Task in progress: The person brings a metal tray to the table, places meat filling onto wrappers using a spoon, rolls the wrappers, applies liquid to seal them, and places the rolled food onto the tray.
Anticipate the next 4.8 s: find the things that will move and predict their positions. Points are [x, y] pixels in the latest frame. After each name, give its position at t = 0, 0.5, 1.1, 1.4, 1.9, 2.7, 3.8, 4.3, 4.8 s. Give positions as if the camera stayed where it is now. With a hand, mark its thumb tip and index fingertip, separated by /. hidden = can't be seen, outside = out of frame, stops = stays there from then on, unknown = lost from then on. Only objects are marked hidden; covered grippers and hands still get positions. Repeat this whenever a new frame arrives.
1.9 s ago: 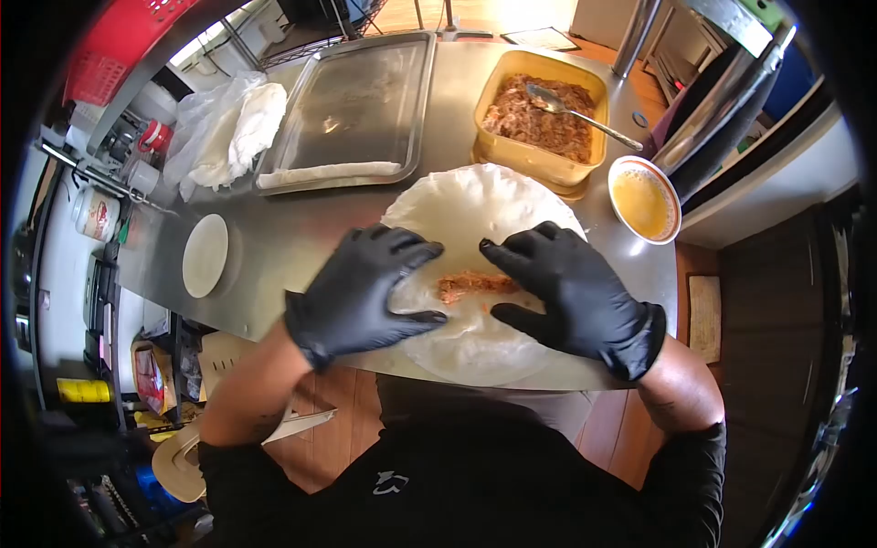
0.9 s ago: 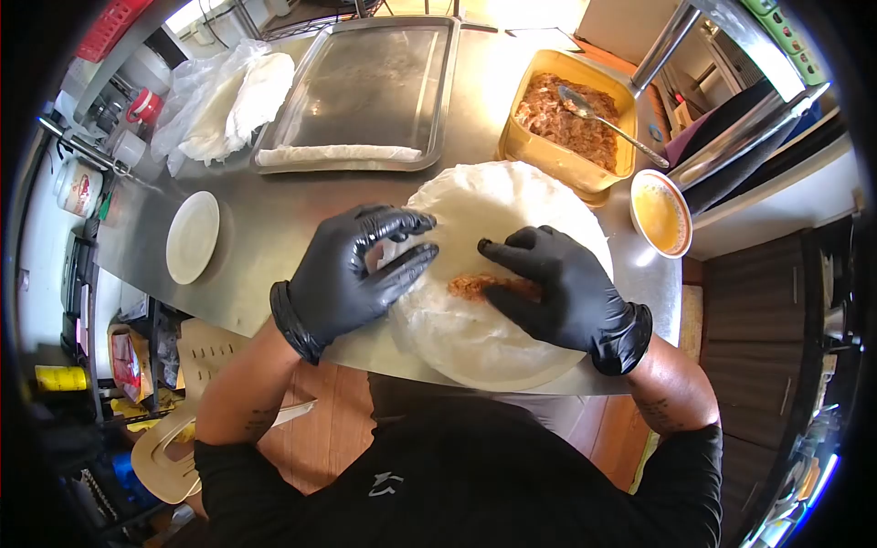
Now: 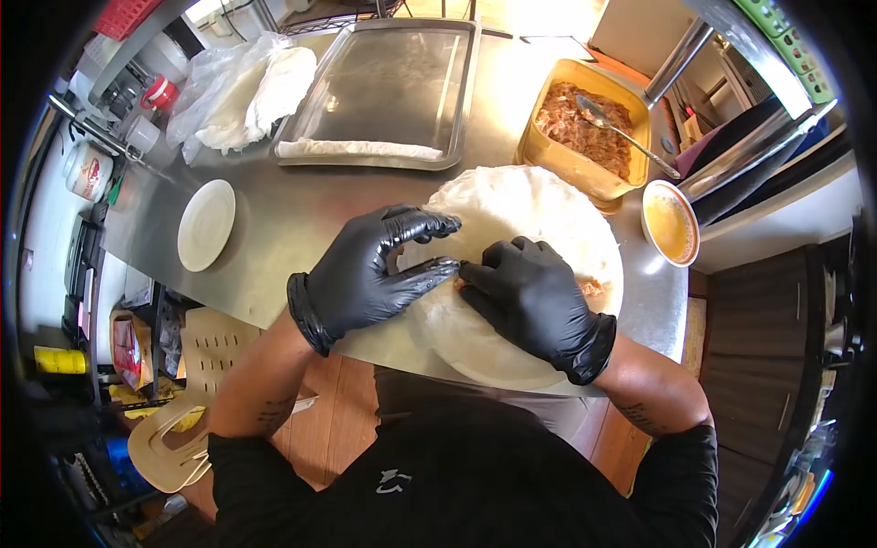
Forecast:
left hand: [442, 271]/[450, 229] [479, 305]/[494, 265] [475, 308]/[489, 260] [458, 306]/[469, 273] [450, 296]/[456, 270] [450, 265]/[460, 242] [523, 312]/[533, 262] [535, 309]/[547, 283] [536, 330]/[557, 271]
right hand: [475, 299]/[472, 268] [524, 311]/[519, 273] [510, 298]/[507, 274] [493, 303]/[487, 275] [480, 291]/[485, 280] [620, 256]/[614, 236] [594, 307]/[591, 260] [581, 308]/[578, 278] [684, 282]/[681, 258]

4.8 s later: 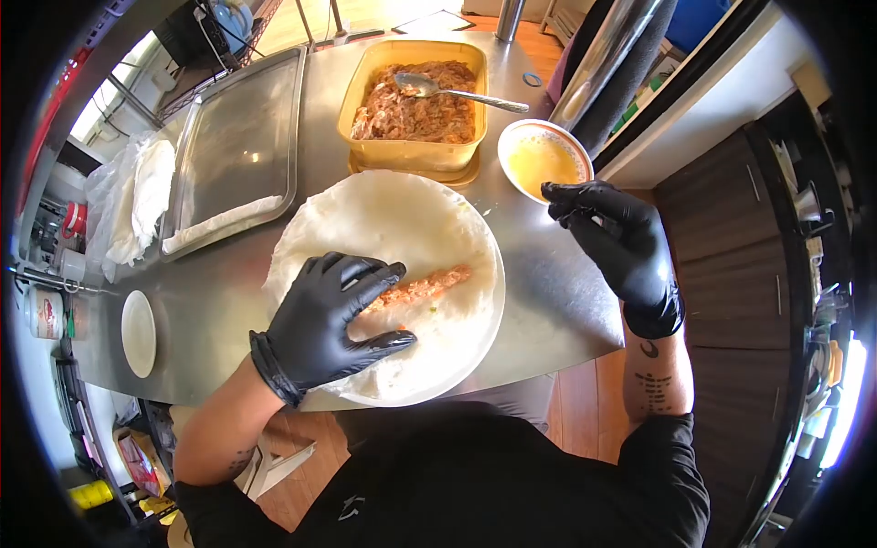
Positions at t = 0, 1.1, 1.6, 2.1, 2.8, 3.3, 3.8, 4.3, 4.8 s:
left hand: [405, 341]/[399, 274] [395, 315]/[402, 284] [422, 313]/[422, 274] [275, 333]/[263, 301] [329, 335]/[321, 300] [319, 333]/[317, 308] [320, 375]/[312, 327] [352, 362]/[353, 340] [372, 369]/[358, 304]
right hand: [565, 227]/[546, 201] [441, 302]/[421, 266] [463, 293]/[450, 266] [446, 291]/[414, 252] [375, 320]/[351, 289] [346, 325]/[330, 301] [498, 234]/[476, 207] [481, 342]/[455, 313] [434, 328]/[437, 313]

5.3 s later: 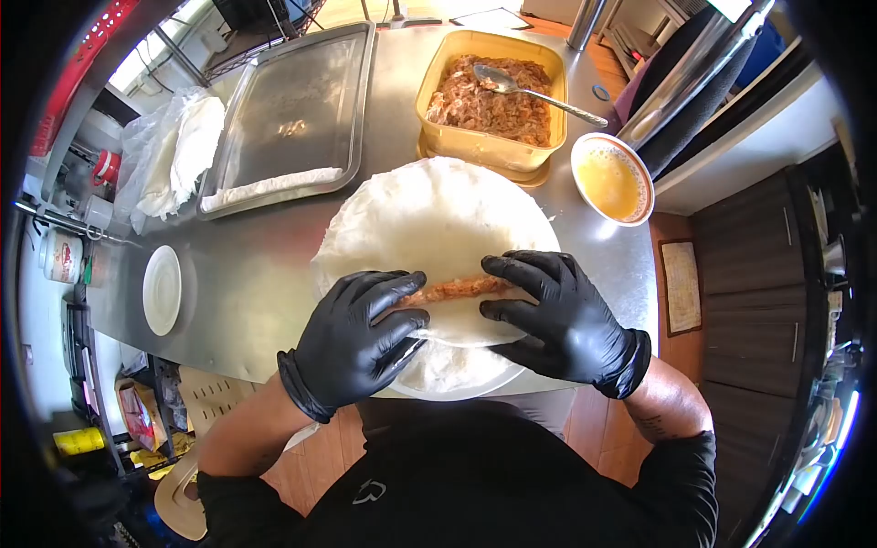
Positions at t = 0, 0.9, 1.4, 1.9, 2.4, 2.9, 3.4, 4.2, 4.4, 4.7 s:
spring roll wrapper with meat filling: [441, 279] [443, 262] [436, 261] [440, 255] [440, 264] [443, 266] [443, 269] [438, 273] stops
left hand: [410, 343]/[419, 317] [403, 263]/[404, 249] [451, 335]/[447, 286] [451, 336]/[444, 271] [428, 310]/[436, 270] [432, 301]/[435, 275] [417, 313]/[425, 266] [394, 311]/[399, 272] [385, 315]/[390, 263] [366, 341]/[385, 270]
right hand: [505, 338]/[495, 312] [489, 249]/[488, 233] [489, 243]/[491, 236] [480, 299]/[461, 265] [473, 291]/[457, 259] [468, 297]/[458, 270] [474, 297]/[459, 258] [486, 293]/[472, 269] [494, 294]/[473, 263] [519, 302]/[491, 256]

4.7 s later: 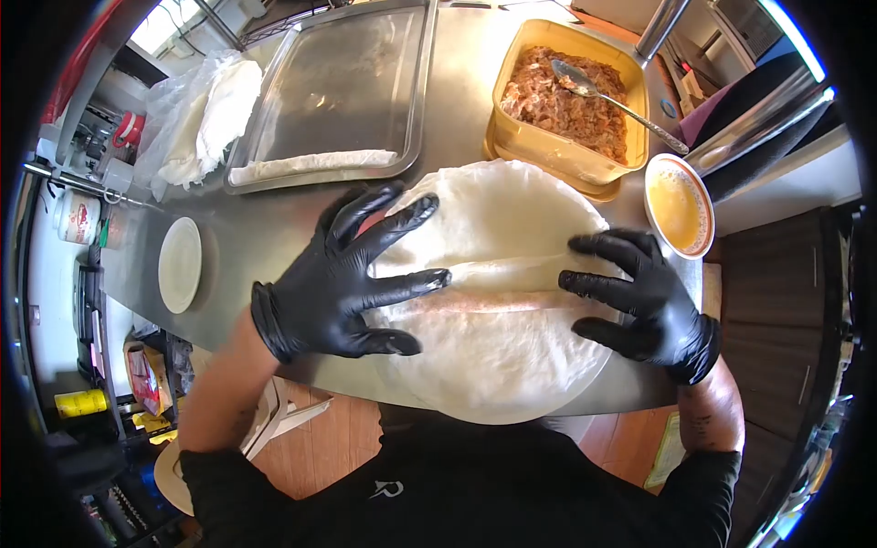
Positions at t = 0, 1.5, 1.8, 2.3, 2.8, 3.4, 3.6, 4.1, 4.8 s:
left hand: [412, 353]/[444, 278] [391, 365]/[462, 284] [412, 374]/[491, 291] [407, 362]/[480, 281] [437, 355]/[459, 231] [427, 358]/[462, 256] [405, 374]/[457, 274] [373, 359]/[441, 284] [370, 325]/[447, 273]
right hand: [580, 328]/[561, 278] [590, 350]/[546, 283] [566, 359]/[510, 287] [569, 354]/[520, 276] [532, 372]/[499, 254] [549, 349]/[511, 253] [570, 358]/[529, 268] [584, 350]/[537, 282] [573, 350]/[543, 284]

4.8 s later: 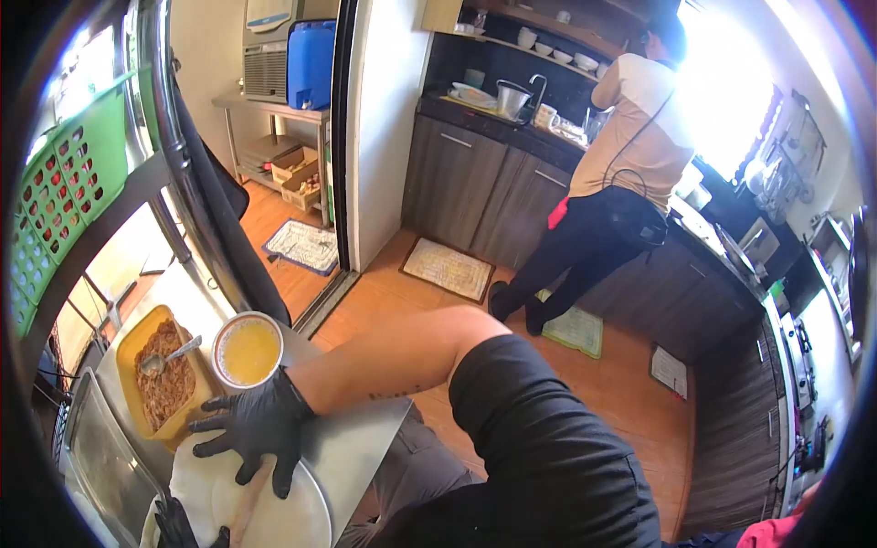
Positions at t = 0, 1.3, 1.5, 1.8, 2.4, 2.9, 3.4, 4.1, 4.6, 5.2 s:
spring roll wrapper with meat filling: [238, 512] [234, 505] [232, 506] [232, 507] [229, 509] [229, 506] [227, 502] [223, 499] stops
left hand: outside/[223, 526] [246, 535]/[227, 516] [243, 536]/[223, 516] [243, 537]/[225, 522] [239, 535]/[221, 519] [248, 530]/[227, 509] [239, 523]/[225, 506] [239, 524]/[221, 505] [236, 525]/[211, 502] [231, 530]/[211, 513]
right hand: [288, 495]/[244, 486] [259, 493]/[245, 486] [255, 491]/[241, 484] [256, 491]/[237, 488] [256, 501]/[233, 496] [254, 505]/[226, 495] [247, 497]/[225, 492] [242, 494]/[227, 487] [245, 494]/[222, 487] [242, 493]/[218, 486]

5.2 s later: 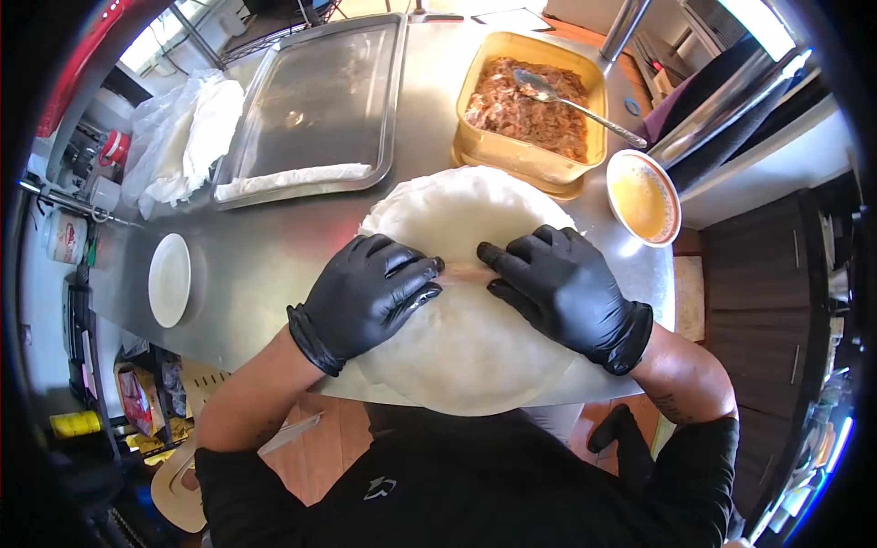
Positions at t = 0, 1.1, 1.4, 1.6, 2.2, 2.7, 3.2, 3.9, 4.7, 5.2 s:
spring roll wrapper with meat filling: [463, 266] [471, 249] [470, 234] [470, 230] [471, 307] [473, 306] [477, 304] [477, 286] [489, 282] [474, 284]
left hand: [426, 297]/[437, 264] [445, 282]/[455, 246] [437, 266]/[458, 233] [437, 266]/[460, 233] [436, 336]/[445, 303] [462, 359]/[473, 308] [503, 405]/[474, 306] unknown
right hand: [504, 290]/[490, 257] [499, 272]/[490, 240] [503, 259]/[485, 236] [511, 260]/[490, 233] [509, 326]/[492, 295] [506, 317]/[493, 294] [508, 336]/[500, 285] [491, 336]/[501, 259] [649, 226]/[644, 177] [634, 219]/[625, 186]

